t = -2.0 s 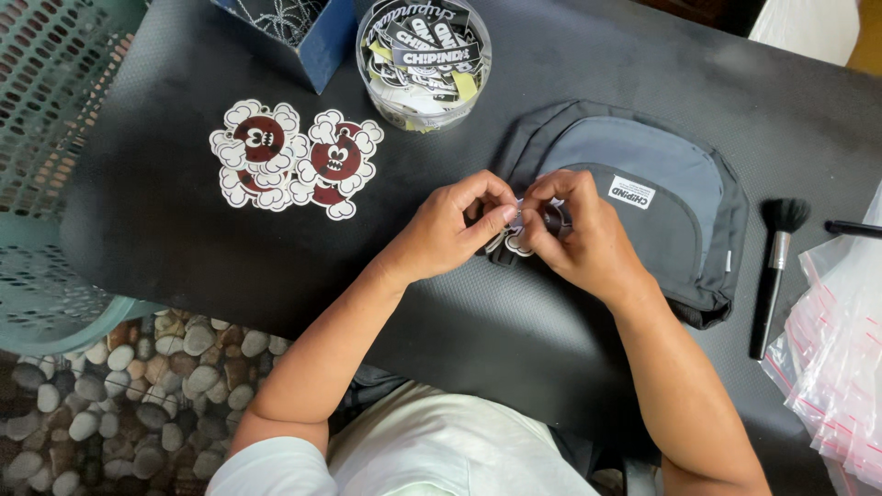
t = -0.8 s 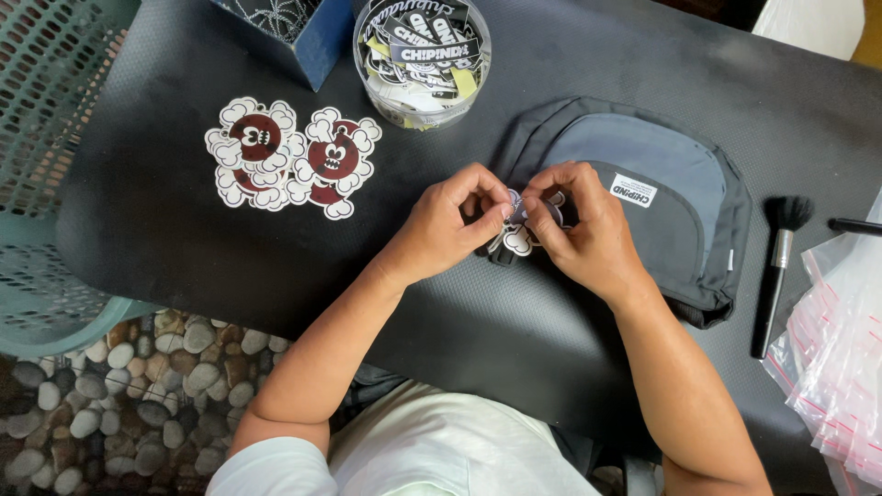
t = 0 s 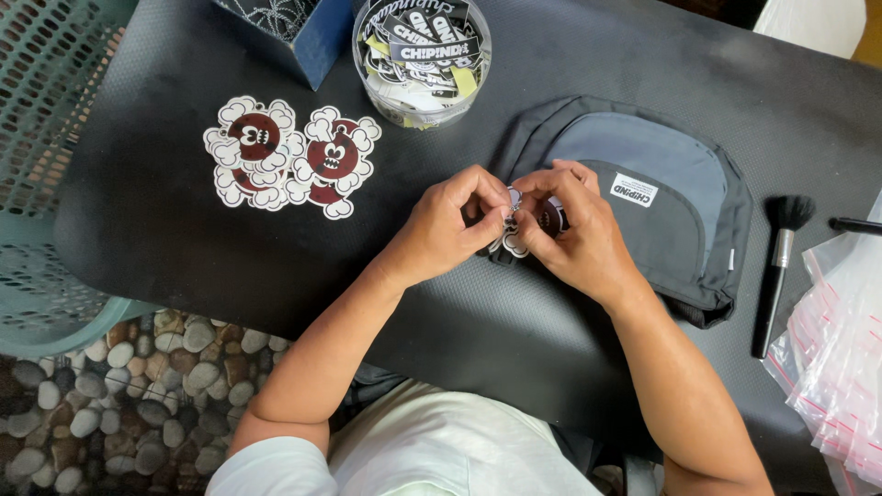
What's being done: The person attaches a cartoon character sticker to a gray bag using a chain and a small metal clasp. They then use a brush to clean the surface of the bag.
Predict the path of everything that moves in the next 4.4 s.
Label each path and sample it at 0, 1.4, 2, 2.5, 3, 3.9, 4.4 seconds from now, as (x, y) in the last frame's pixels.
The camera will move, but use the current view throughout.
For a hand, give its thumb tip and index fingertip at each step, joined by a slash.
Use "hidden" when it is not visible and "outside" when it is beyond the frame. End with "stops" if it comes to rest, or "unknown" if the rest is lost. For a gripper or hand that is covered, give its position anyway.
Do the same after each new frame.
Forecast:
red cartoon skull tag with chain: (540, 215) (540, 216) (542, 213) (549, 191) (561, 196) (555, 180) (555, 180)
left hand: (505, 215)/(501, 208) (505, 208)/(495, 204) (507, 206)/(500, 205) (512, 219)/(507, 211) (525, 237)/(522, 210) (582, 202)/(594, 173) (602, 233)/(626, 171)
right hand: (518, 213)/(518, 188) (522, 212)/(522, 211) (517, 253)/(542, 183) (541, 227)/(568, 189) (588, 267)/(619, 232) (664, 293)/(677, 268) (757, 296)/(791, 278)

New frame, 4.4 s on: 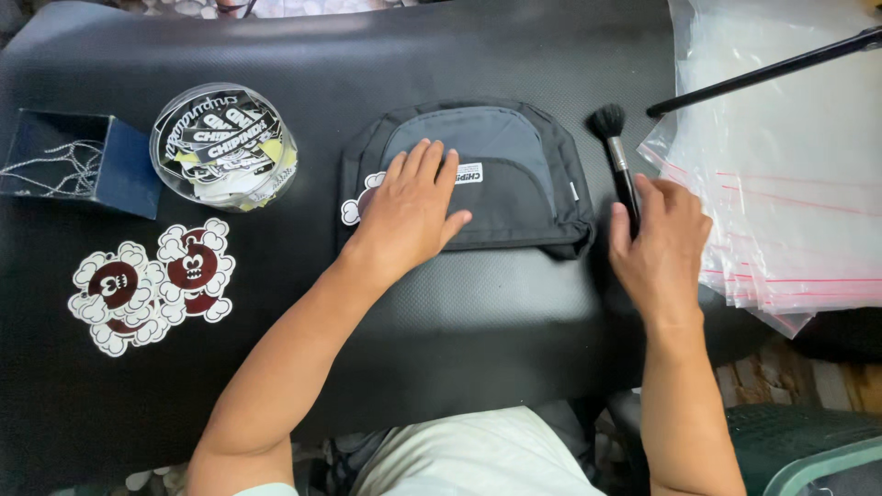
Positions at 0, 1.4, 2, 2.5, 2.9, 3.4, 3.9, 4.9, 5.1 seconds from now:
black makeup brush: (623, 175) (522, 77) (595, 99) (675, 165) (664, 167) (678, 174) (489, 164) (544, 222) (603, 199)
left hand: (464, 219)/(452, 160) (395, 134)/(382, 114) (394, 153)/(385, 148) (472, 154)/(489, 115) (500, 136)/(520, 136) (485, 185)/(485, 133) (381, 275)/(336, 231) (384, 278)/(344, 224) (384, 278)/(344, 224)
right hand: (612, 209)/(630, 180) (531, 97)/(525, 88) (613, 89)/(613, 99) (724, 159)/(709, 168) (727, 159)/(705, 159) (725, 121)/(704, 149) (518, 167)/(510, 156) (607, 210)/(593, 209) (632, 220)/(618, 214)

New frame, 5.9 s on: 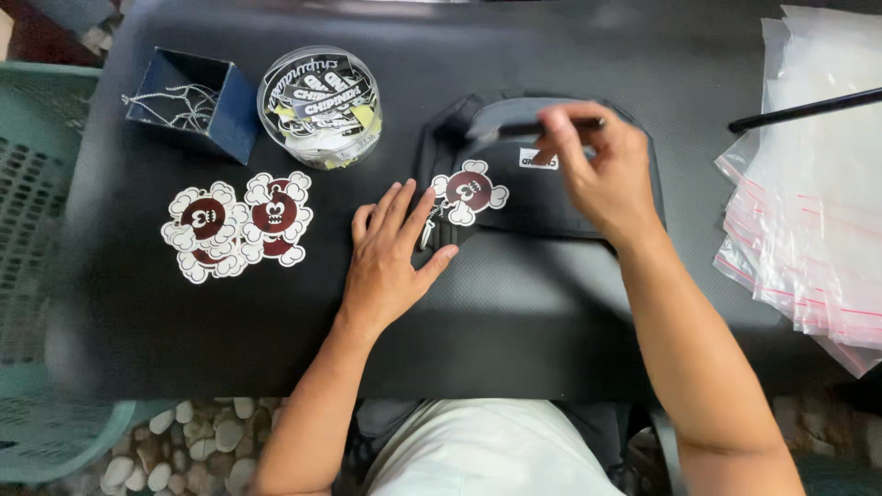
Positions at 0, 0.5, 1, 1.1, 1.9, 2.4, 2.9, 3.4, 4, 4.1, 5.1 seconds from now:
gray and black bag: (540, 168) (540, 168) (540, 168) (542, 164) (737, 146) (538, 212) (537, 208) (536, 206) (535, 210) (539, 208) (569, 245)
red cartoon skull tag with chain: (469, 192) (469, 192) (469, 192) (469, 192) hidden hidden hidden hidden hidden hidden (526, 170)
black makeup brush: (521, 130) (740, 224) (682, 260) (707, 287) outside (607, 237) (629, 207) (661, 124) (605, 249) (701, 164) (770, 184)
left hand: (454, 248)/(432, 192) (455, 246)/(434, 190) (478, 258)/(476, 195) (487, 251)/(490, 195) (527, 220)/(499, 230) (489, 230)/(448, 232) (485, 222)/(492, 228) (483, 220)/(490, 227) (492, 228)/(503, 220) (495, 232)/(500, 224) (503, 170)/(531, 185)
right hand: (561, 111)/(557, 113) (819, 233)/(784, 235) (662, 271)/(672, 212) (646, 264)/(642, 215) outside (674, 208)/(635, 238) (672, 193)/(640, 210) (662, 148)/(644, 152) (676, 200)/(647, 209) (720, 186)/(705, 182) (847, 201)/(806, 190)

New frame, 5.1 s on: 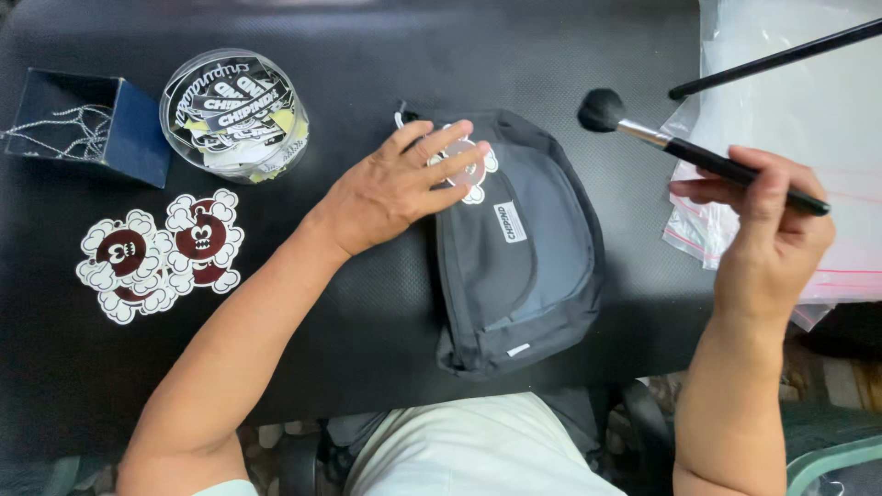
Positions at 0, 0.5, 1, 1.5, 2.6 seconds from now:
red cartoon skull tag with chain: (459, 164) (452, 156) (445, 152) (438, 148) (438, 148)
black makeup brush: (700, 157) (655, 186) (629, 116) (672, 165) (702, 187)
left hand: (435, 167)/(465, 180) (400, 180)/(454, 175) (493, 171)/(494, 144) (464, 153)/(492, 155) (518, 271)/(501, 255)
right hand: (773, 170)/(736, 159) (700, 142)/(660, 168) (685, 107)/(676, 107) (718, 145)/(707, 155) (717, 234)/(717, 216)

